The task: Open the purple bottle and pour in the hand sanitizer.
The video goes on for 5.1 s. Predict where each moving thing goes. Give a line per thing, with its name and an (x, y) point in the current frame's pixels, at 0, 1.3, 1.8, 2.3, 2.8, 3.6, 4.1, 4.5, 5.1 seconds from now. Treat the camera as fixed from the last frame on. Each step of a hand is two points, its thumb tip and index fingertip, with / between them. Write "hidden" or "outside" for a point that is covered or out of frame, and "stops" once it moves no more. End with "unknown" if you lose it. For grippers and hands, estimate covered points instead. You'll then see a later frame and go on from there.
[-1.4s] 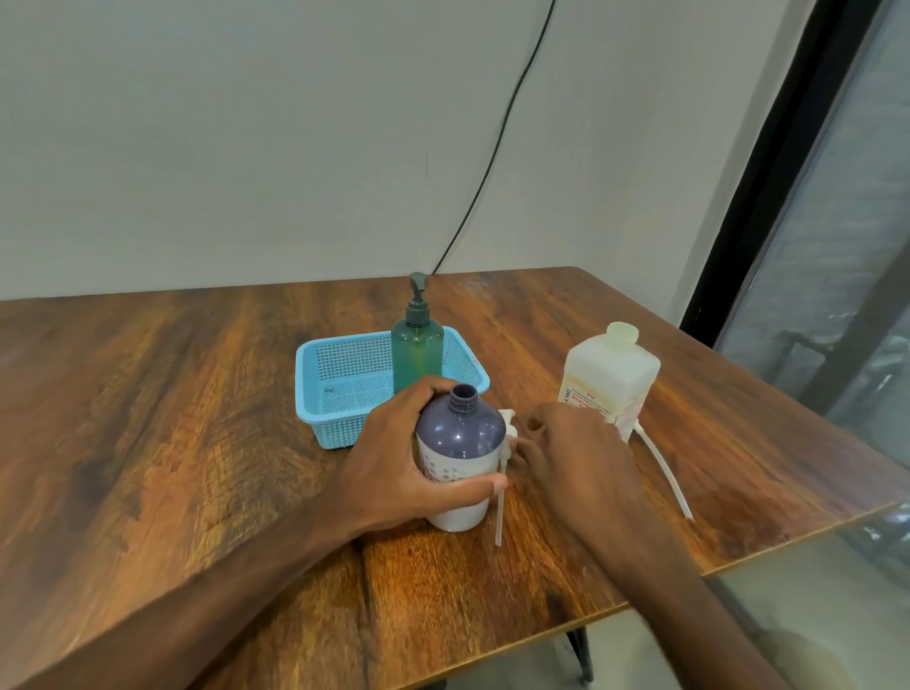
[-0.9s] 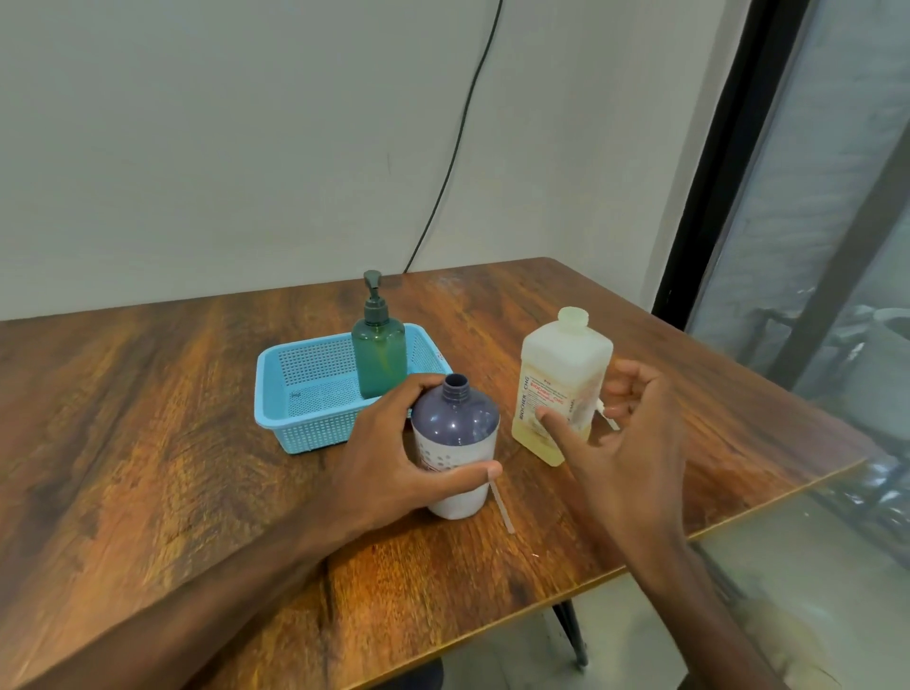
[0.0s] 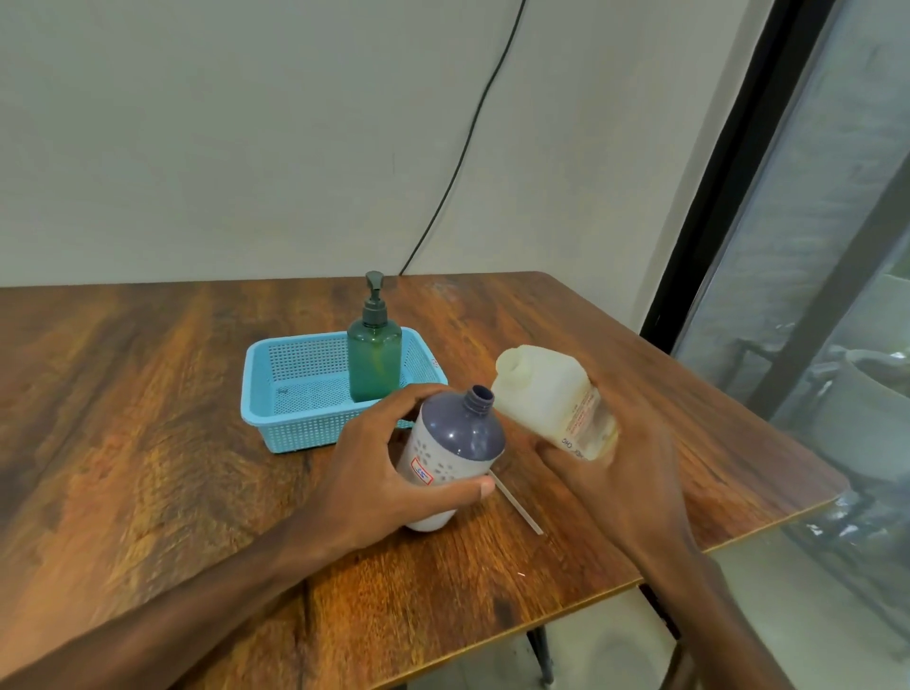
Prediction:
large translucent sanitizer bottle: (555, 401) (563, 406) (565, 396) (568, 390) (567, 387) (568, 384) stops
right hand: (537, 439)/(567, 381) (560, 453)/(572, 370) (570, 443)/(570, 350) (580, 436)/(570, 342) (579, 432)/(568, 339) (586, 425)/(569, 340) stops

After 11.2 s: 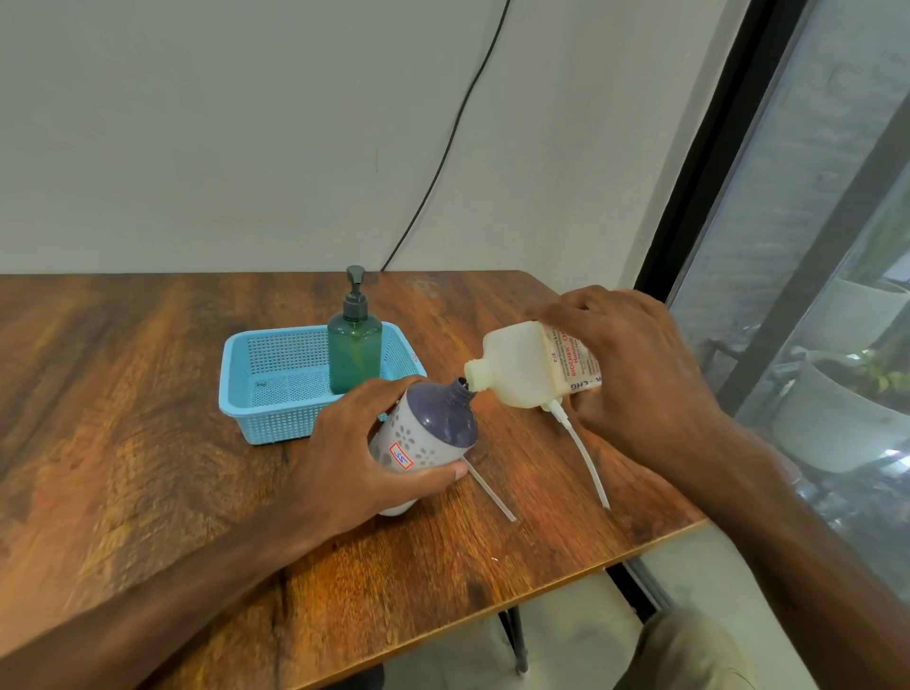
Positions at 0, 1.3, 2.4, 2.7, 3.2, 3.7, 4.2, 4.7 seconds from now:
large translucent sanitizer bottle: (537, 363) (537, 361) (537, 360) (537, 359) (537, 359) (536, 355) (529, 348) (519, 340)
right hand: (567, 398)/(533, 316) (558, 393)/(526, 306) (561, 394)/(529, 310) (562, 392)/(528, 308) (561, 389)/(527, 308) (561, 385)/(519, 301) (553, 376)/(508, 295) (543, 345)/(483, 278)

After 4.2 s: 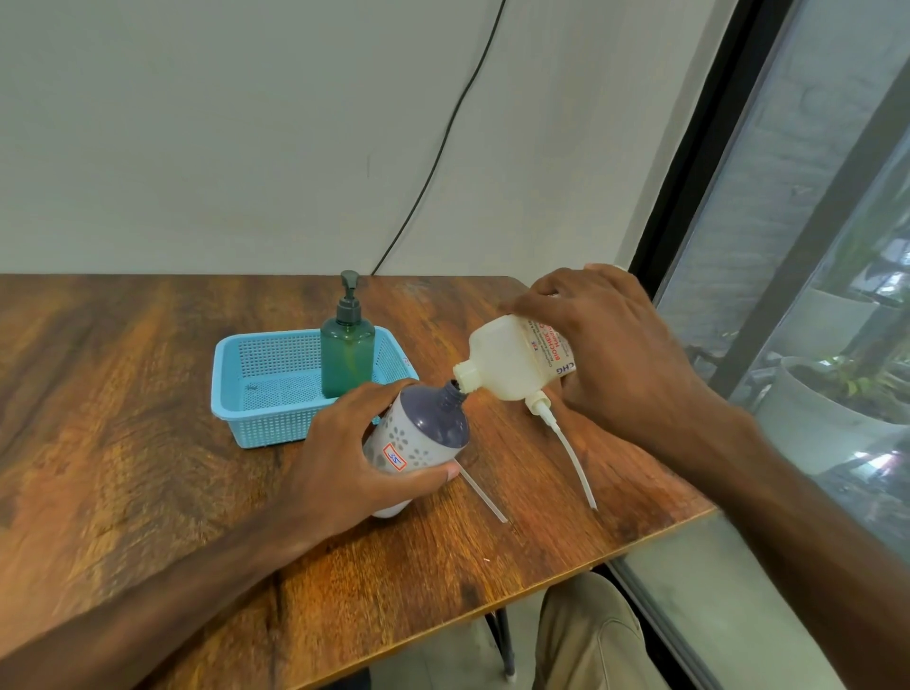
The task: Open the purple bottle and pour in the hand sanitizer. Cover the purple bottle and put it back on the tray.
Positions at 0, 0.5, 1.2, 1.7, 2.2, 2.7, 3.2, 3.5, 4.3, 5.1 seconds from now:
large translucent sanitizer bottle: (520, 353) (510, 345) (483, 301) (472, 294) (487, 295) (508, 391) (508, 373) (491, 360) stops
white pump with short straight tube: (481, 491) (481, 491) (481, 491) (481, 491) (481, 491) (481, 491) (481, 491) (481, 491) (466, 404) (431, 260)
left hand: (455, 476)/(426, 386) (452, 474)/(421, 386) (443, 468)/(413, 382) (440, 463)/(409, 380) stops
right hand: (543, 380)/(500, 301) (534, 350)/(476, 284) (493, 324)/(436, 271) (487, 321)/(426, 261) (495, 320)/(431, 269) (504, 434)/(499, 362) (480, 402)/(516, 354) (521, 403)/(549, 380) (453, 384)/(458, 346) (454, 258)/(452, 213)

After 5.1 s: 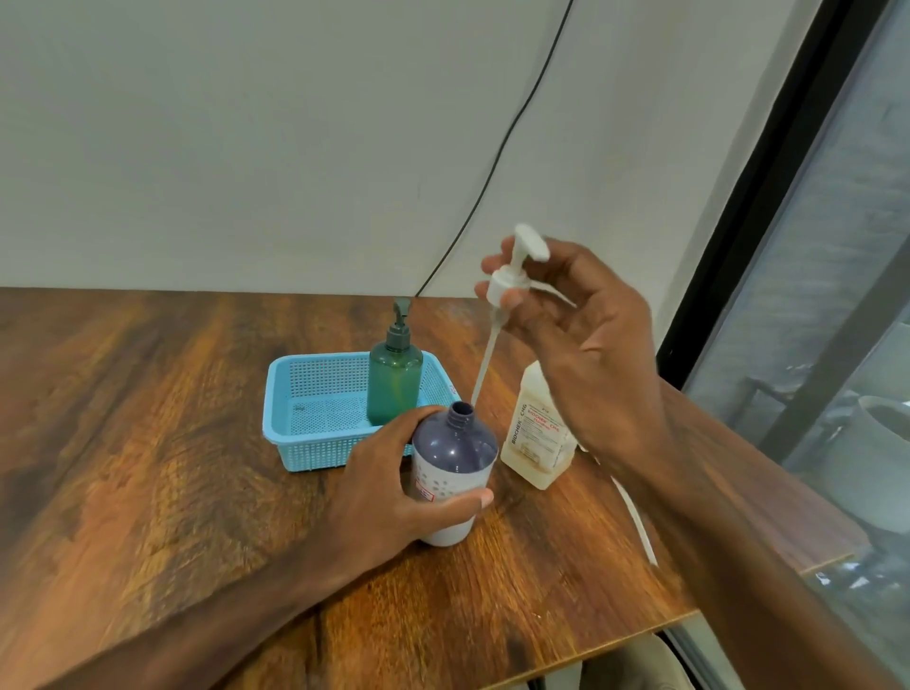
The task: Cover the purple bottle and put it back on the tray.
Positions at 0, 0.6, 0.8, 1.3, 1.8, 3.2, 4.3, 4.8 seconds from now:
purple bottle with white label: (452, 472) (449, 476) (477, 484) (491, 487) (484, 490) (491, 488) (486, 487) (411, 489)
white pump with short straight tube: (500, 306) (462, 395) (497, 405) (511, 407) (504, 415) (510, 414) (497, 415) (420, 415)
left hand: (490, 500)/(459, 416) (491, 500)/(463, 410) (516, 511)/(482, 419) (505, 431)/(478, 380) (531, 450)/(534, 392) (513, 433)/(519, 419) (509, 496)/(458, 415) (447, 522)/(381, 443)
right hand: (515, 296)/(514, 250) (452, 420)/(455, 381) (474, 428)/(498, 396) (455, 466)/(481, 408) (460, 467)/(471, 416) (459, 468)/(471, 415) (481, 549)/(496, 461) (413, 557)/(419, 479)

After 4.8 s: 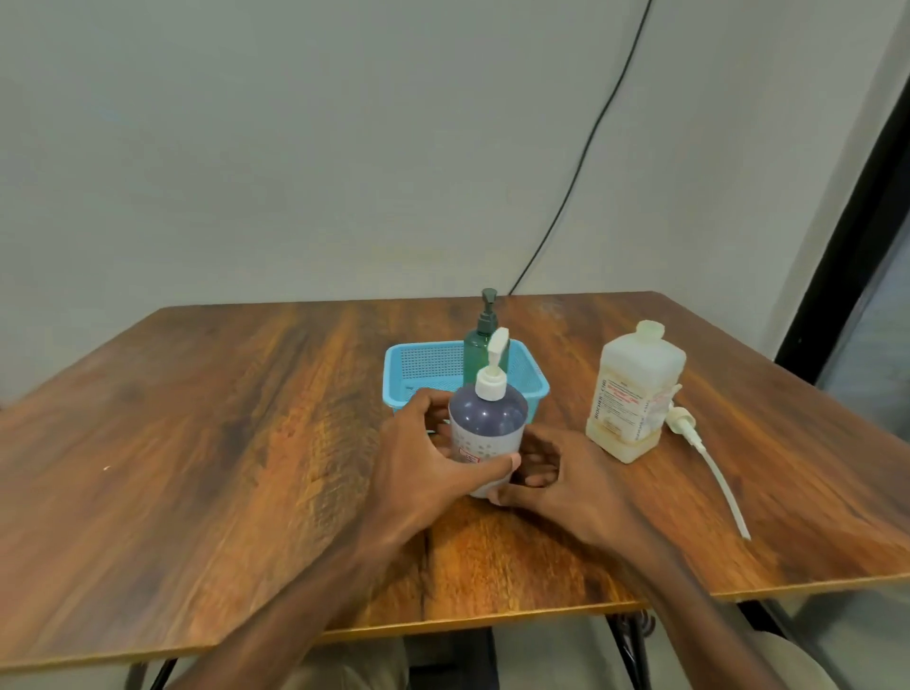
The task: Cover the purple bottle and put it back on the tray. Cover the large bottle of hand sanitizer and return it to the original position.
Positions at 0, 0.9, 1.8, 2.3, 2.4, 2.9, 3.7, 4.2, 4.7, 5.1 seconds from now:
purple bottle with white label: (486, 435) (438, 363) stops
large translucent sanitizer bottle: (634, 393) (634, 393) (634, 393) (634, 393) (634, 393) (628, 421) (620, 422) (619, 425) (616, 427) (622, 433)
white pump with short straight tube: (492, 374) (438, 315) (431, 314) stops
white pump with long curved tube: (707, 458) (707, 458) (707, 458) (707, 458) (707, 458) (716, 445) (698, 311) (703, 167) (637, 315) (657, 331)
left hand: (516, 463)/(463, 400) (458, 383)/(431, 354) (450, 385)/(410, 337) (631, 416)/(596, 351) (676, 417)/(613, 335) (664, 425)/(631, 346) (642, 427)/(622, 347) (641, 432)/(622, 351) (644, 426)/(620, 354) (660, 428)/(638, 352)
right hand: (490, 493)/(496, 435) (474, 471)/(476, 460) (483, 479)/(478, 466) (626, 474)/(617, 466) (659, 475)/(649, 466) (705, 440)/(703, 415) (684, 281)/(697, 243) (702, 130)/(706, 83) (620, 337)/(627, 301) (629, 362)/(654, 320)

